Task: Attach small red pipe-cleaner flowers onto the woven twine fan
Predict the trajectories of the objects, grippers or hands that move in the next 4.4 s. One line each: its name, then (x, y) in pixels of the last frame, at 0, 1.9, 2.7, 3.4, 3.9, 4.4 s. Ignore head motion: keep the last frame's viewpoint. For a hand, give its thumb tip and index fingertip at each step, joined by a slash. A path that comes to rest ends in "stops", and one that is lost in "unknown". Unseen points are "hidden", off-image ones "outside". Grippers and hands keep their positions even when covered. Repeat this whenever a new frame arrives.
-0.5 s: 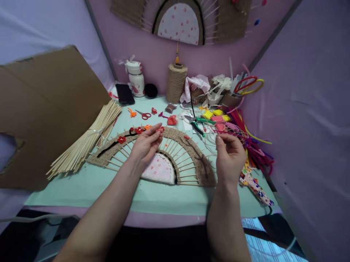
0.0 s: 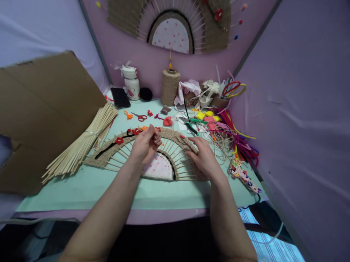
left hand: (153, 122)/(155, 135) (142, 141)/(142, 138) (160, 151)/(164, 148) (179, 145)/(183, 149) (221, 257)/outside outside/(238, 247)

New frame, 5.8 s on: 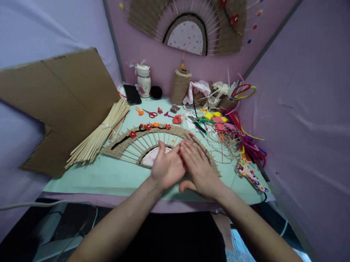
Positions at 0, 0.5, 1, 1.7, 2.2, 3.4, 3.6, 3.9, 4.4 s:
small red clay petal: hidden (175, 159) hidden hidden (187, 143) (186, 143) (186, 143) (181, 148) hidden
left hand: (160, 139)/(187, 139) (166, 140)/(182, 136) (161, 133)/(183, 131) (166, 126)/(185, 125) (170, 126)/(189, 125) (175, 128)/(195, 129) (171, 127)/(192, 127) (174, 129)/(192, 128) (171, 127)/(191, 127)
right hand: (172, 201)/(174, 151) (175, 189)/(177, 146) (176, 201)/(170, 153) (180, 192)/(174, 149) (182, 173)/(184, 137) (182, 175)/(183, 140) (182, 175)/(183, 140) (187, 166)/(189, 133) (182, 175)/(180, 141)

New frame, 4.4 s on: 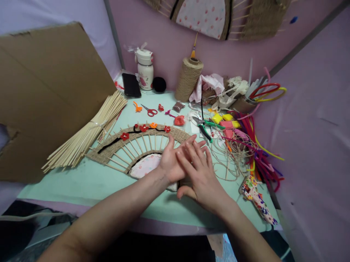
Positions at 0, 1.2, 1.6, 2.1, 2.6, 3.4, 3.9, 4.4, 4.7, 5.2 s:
small red clay petal: hidden (181, 157) (194, 141) (191, 140) stops
left hand: (170, 133)/(195, 135) (168, 129)/(189, 134) (164, 130)/(175, 132) (165, 133)/(175, 134) (165, 133)/(175, 134) (165, 133)/(174, 134) (166, 133)/(174, 135) (170, 134)/(175, 135) (181, 133)/(180, 132) (179, 123)/(179, 116)
right hand: (174, 198)/(178, 153) (185, 158)/(182, 155) (197, 141)/(198, 137) (192, 141)/(192, 142) (192, 142)/(191, 143) (192, 141)/(191, 142) (192, 141)/(191, 141) (218, 133)/(216, 129) (198, 121)/(195, 121) (188, 116)/(187, 116)

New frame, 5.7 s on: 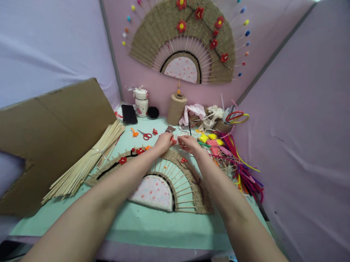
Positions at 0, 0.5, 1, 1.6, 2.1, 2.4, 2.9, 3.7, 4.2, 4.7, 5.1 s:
small red clay piece: hidden hidden hidden hidden hidden hidden hidden (179, 165) (181, 170) (175, 164) (166, 161)
left hand: (172, 141)/(173, 140) (172, 141)/(173, 142) (173, 141)/(173, 142) (176, 142)/(175, 141) (176, 143)/(176, 145) (174, 144)/(175, 145) (172, 142)/(174, 143) (180, 162)/(177, 150) (183, 167)/(179, 166) (176, 164)/(176, 161) (166, 155)/(169, 159)
right hand: (176, 136)/(176, 136) (181, 139)/(180, 140) (180, 140)/(177, 141) (179, 142)/(176, 139) (177, 143)/(176, 141) (177, 144)/(177, 144) (181, 140)/(182, 142) (187, 164)/(183, 157) (182, 170)/(180, 170) (192, 147)/(191, 148) (188, 147)/(185, 149)

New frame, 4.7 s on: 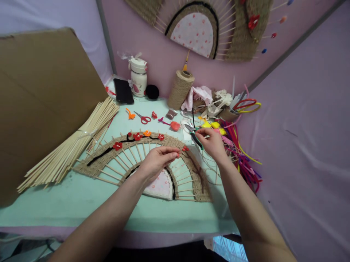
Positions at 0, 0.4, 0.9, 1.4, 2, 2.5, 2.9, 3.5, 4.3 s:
small red clay piece: (179, 154) (168, 149) (176, 151) (168, 156) (167, 155) (163, 158) (160, 161) (162, 161) (164, 163)
left hand: (179, 153)/(179, 150) (169, 143)/(172, 147) (173, 152)/(175, 146) (170, 156)/(174, 146) (169, 149)/(173, 143) (150, 138)/(173, 136) (151, 140)/(173, 137) (144, 138)/(170, 135) (149, 139)/(175, 138)
right hand: (196, 135)/(195, 136) (190, 134)/(186, 136) (197, 139)/(193, 136) (196, 132)/(192, 133) (198, 135)/(190, 131) (162, 193)/(161, 159) (157, 195)/(159, 157) (155, 202)/(159, 160) (164, 189)/(165, 157)

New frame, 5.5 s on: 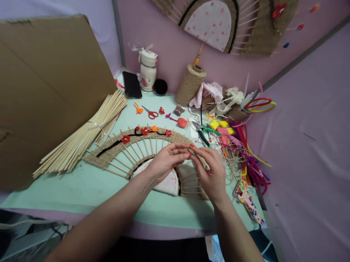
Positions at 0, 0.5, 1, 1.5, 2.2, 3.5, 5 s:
small red clay piece: (189, 155) (191, 159) (184, 150) (183, 148) (183, 148) (178, 144) hidden
left hand: (190, 155)/(187, 148) (193, 159)/(189, 157) (188, 150)/(188, 150) (186, 148)/(183, 148) (184, 148)/(182, 147) (178, 143)/(183, 137) (155, 133)/(178, 132)
right hand: (194, 157)/(190, 149) (196, 158)/(195, 159) (199, 138)/(198, 140) (198, 140)/(198, 143) (205, 134)/(199, 134) (174, 159)/(176, 138) (158, 203)/(163, 155)

